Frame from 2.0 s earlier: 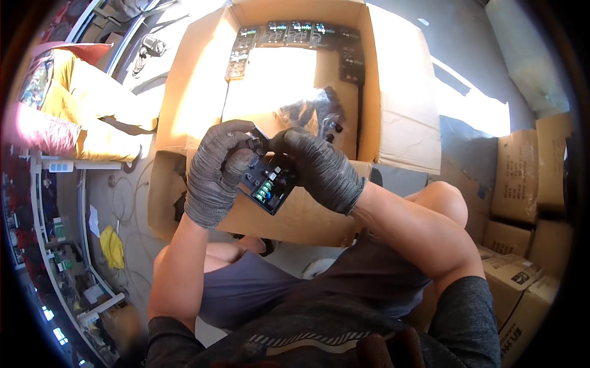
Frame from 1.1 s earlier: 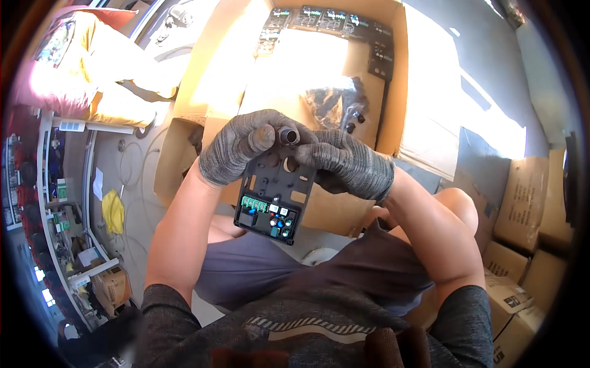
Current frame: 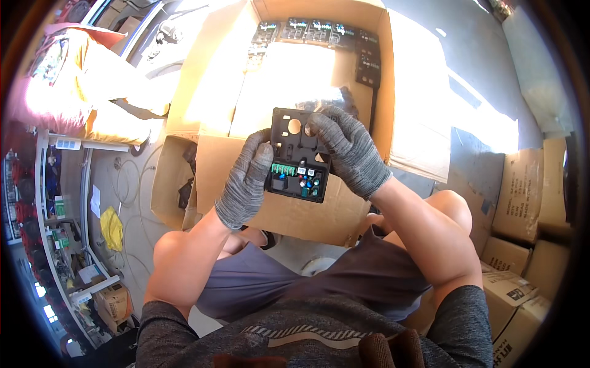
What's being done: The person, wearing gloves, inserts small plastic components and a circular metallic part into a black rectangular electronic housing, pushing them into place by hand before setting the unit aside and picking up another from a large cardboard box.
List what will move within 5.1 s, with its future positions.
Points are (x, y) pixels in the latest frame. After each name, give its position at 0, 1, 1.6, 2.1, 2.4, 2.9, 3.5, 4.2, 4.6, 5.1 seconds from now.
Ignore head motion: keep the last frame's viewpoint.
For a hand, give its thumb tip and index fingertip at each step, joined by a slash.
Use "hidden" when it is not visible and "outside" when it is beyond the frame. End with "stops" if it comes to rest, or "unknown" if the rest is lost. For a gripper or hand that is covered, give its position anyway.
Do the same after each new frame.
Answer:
black electronic housing with circuit board: (301, 155) (253, 123) (273, 127) (275, 122) (281, 126) (289, 126) (300, 146) (302, 151) (300, 155) (298, 154)
small black cylindrical part: hidden hidden (243, 143) (244, 144) (250, 148) (253, 143) (258, 152) hidden hidden hidden
left hand: (270, 141)/(280, 131) (234, 128)/(234, 114) (259, 139)/(251, 118) (258, 145)/(244, 117) (260, 148)/(248, 117) (266, 145)/(258, 117) (273, 154)/(269, 123) (280, 156)/(279, 130) (278, 156)/(281, 136) (274, 153)/(281, 138)
right hand: (311, 122)/(309, 121) (308, 134)/(296, 126) (290, 138)/(280, 130) (269, 139)/(268, 132) (273, 140)/(272, 137) (278, 143)/(278, 142) (284, 153)/(284, 128) (291, 153)/(289, 135) (295, 158)/(292, 137) (303, 158)/(297, 122)

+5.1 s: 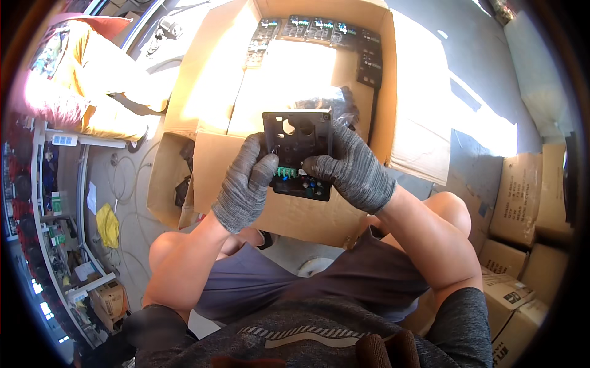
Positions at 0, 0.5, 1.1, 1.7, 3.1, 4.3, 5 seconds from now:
black electronic housing with circuit board: (299, 155) (283, 133) (287, 122) (298, 116) (308, 128) (316, 134) (313, 142)
left hand: (275, 153)/(281, 137) (267, 146)/(271, 130) (279, 150)/(274, 124) (274, 149)/(271, 118) (284, 165)/(278, 151) (285, 168)/(269, 142) (278, 166)/(275, 151)
right hand: (305, 158)/(298, 121) (298, 166)/(300, 109) (295, 158)/(284, 136) (297, 155)/(295, 133) (299, 149)/(312, 101) (300, 152)/(323, 107) (292, 145)/(317, 105)

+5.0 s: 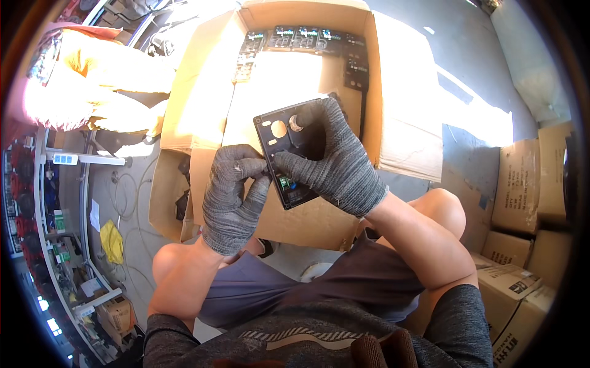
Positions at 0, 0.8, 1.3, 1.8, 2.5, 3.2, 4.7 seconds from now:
right hand: (277, 156)/(299, 115) (286, 161)/(294, 115) (288, 166)/(291, 136) (284, 170)/(288, 144) (281, 165)/(292, 143) (280, 163)/(293, 141) (294, 156)/(298, 135)

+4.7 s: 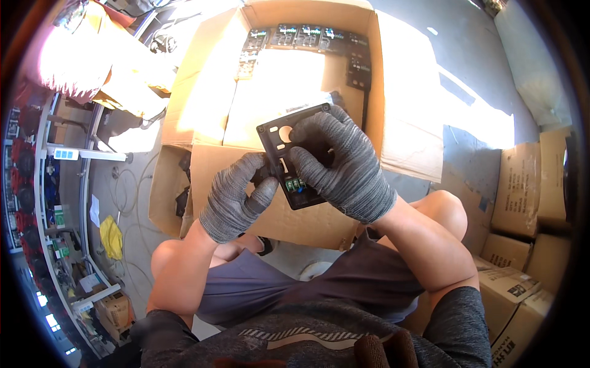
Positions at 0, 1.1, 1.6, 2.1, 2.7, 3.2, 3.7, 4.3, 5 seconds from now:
black electronic housing with circuit board: (301, 155) (304, 184) (161, 142) (160, 189) (166, 182) (177, 171) hidden hidden hidden
black electronic housing with circuit board: (246, 65) (246, 65) (246, 65) (246, 65) (246, 65) (246, 65) (247, 66) (260, 119) (260, 119)
small black cylindrical part: hidden hidden hidden hidden hidden (337, 126) hidden hidden (262, 160)
left hand: (274, 178)/(271, 161) (274, 201)/(278, 185) (153, 159)/(154, 158) (156, 193)/(152, 195) (233, 145)/(230, 134) (236, 131)/(234, 121) (255, 91)/(256, 82) (273, 141)/(272, 126) (267, 172)/(263, 153)
right hand: (295, 153)/(300, 131) (286, 187)/(300, 162) (305, 144)/(309, 123) (332, 164)/(331, 153) (349, 145)/(344, 141) (339, 128)/(341, 120) (294, 142)/(301, 133) (278, 115)/(287, 132) (263, 157)/(271, 170)

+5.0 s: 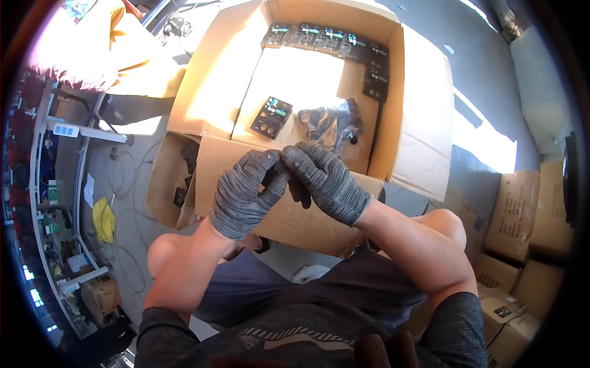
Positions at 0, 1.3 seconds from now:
small black cylindrical part: (279, 162) (197, 115)
left hand: (283, 174)/(282, 155) (194, 121)/(207, 115)
right hand: (283, 160)/(287, 173) (310, 112)/(302, 110)

